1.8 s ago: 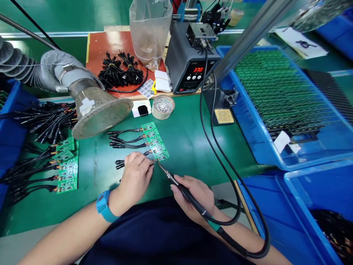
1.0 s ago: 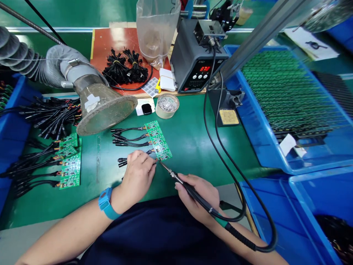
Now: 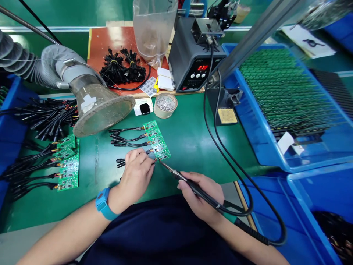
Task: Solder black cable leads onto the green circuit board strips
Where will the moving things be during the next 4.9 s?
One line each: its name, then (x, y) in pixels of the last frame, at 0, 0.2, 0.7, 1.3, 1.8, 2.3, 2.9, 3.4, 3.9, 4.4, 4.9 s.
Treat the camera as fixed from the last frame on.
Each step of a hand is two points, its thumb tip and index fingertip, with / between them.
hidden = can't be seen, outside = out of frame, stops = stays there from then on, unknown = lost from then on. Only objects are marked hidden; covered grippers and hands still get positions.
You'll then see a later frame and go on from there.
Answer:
black soldering iron with teal collar: (202, 194) (201, 192) (199, 191) (196, 191) (199, 191) (198, 190) (201, 191) (203, 191) (199, 190) stops

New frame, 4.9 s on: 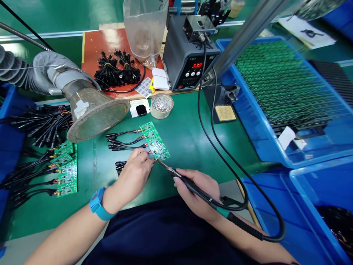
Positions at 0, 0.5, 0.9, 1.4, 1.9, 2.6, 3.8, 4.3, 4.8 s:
black soldering iron with teal collar: (196, 190) (198, 190) (196, 190) (197, 189) (194, 188) (196, 188) (198, 178) (196, 178) (196, 182)
right hand: (177, 176)/(175, 172) (178, 176)/(177, 171) (176, 176)/(175, 172) (178, 176)/(177, 172) (175, 175)/(174, 171) (177, 175)/(175, 171) (179, 167)/(177, 165) stops

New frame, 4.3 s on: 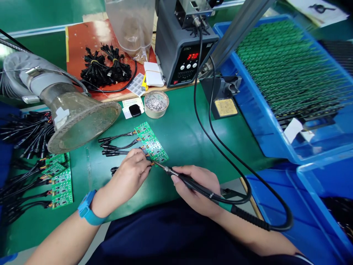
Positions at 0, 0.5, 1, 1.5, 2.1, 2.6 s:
black soldering iron with teal collar: (196, 186) (195, 190) (210, 186) (214, 171) (213, 164) (211, 169)
left hand: (151, 166)/(154, 169) (151, 166)/(154, 170) (151, 167)/(154, 169) (150, 167)/(157, 163) (144, 172)/(156, 165) (148, 175)/(148, 153)
right hand: (175, 175)/(172, 173) (176, 176)/(173, 174) (186, 172)/(185, 167) (196, 161)/(197, 148) (196, 159)/(195, 147) (196, 160)/(192, 150)

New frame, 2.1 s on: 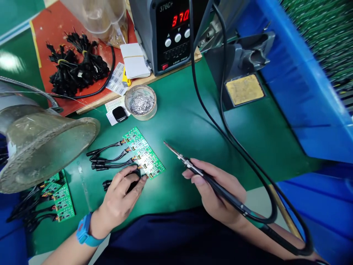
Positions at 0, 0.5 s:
left hand: (138, 186)/(148, 180) (141, 191)/(134, 172)

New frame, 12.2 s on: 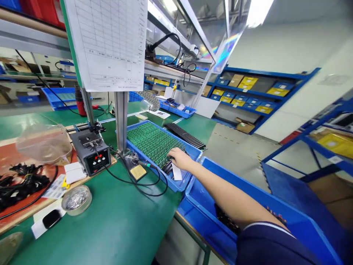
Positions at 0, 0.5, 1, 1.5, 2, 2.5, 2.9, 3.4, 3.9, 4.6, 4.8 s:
green circuit board strip: hidden (166, 158) (153, 162) outside outside outside outside outside outside outside outside
right hand: (174, 159)/(169, 158) (163, 160)/(164, 157) (158, 159)/(153, 160) outside outside outside outside outside outside outside outside

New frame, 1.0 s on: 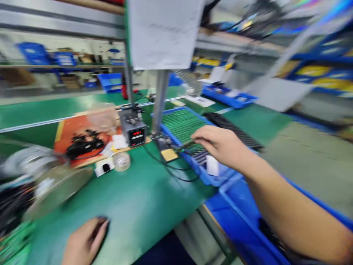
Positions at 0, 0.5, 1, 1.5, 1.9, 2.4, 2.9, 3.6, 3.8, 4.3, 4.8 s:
green circuit board strip: (186, 145) (108, 202) (106, 204) (111, 208) (113, 210) (119, 221) (120, 212) stops
black cable lead with connectors: hidden hidden hidden hidden (24, 203) outside (102, 220) (98, 226) (96, 222) (97, 219) (95, 225)
right hand: (193, 142)/(186, 143) (116, 208)/(108, 201) (118, 209)/(112, 203) (114, 217)/(121, 206) (109, 231)/(118, 218) (116, 215)/(120, 215) (105, 196)/(107, 198) (106, 204)/(108, 208) stops

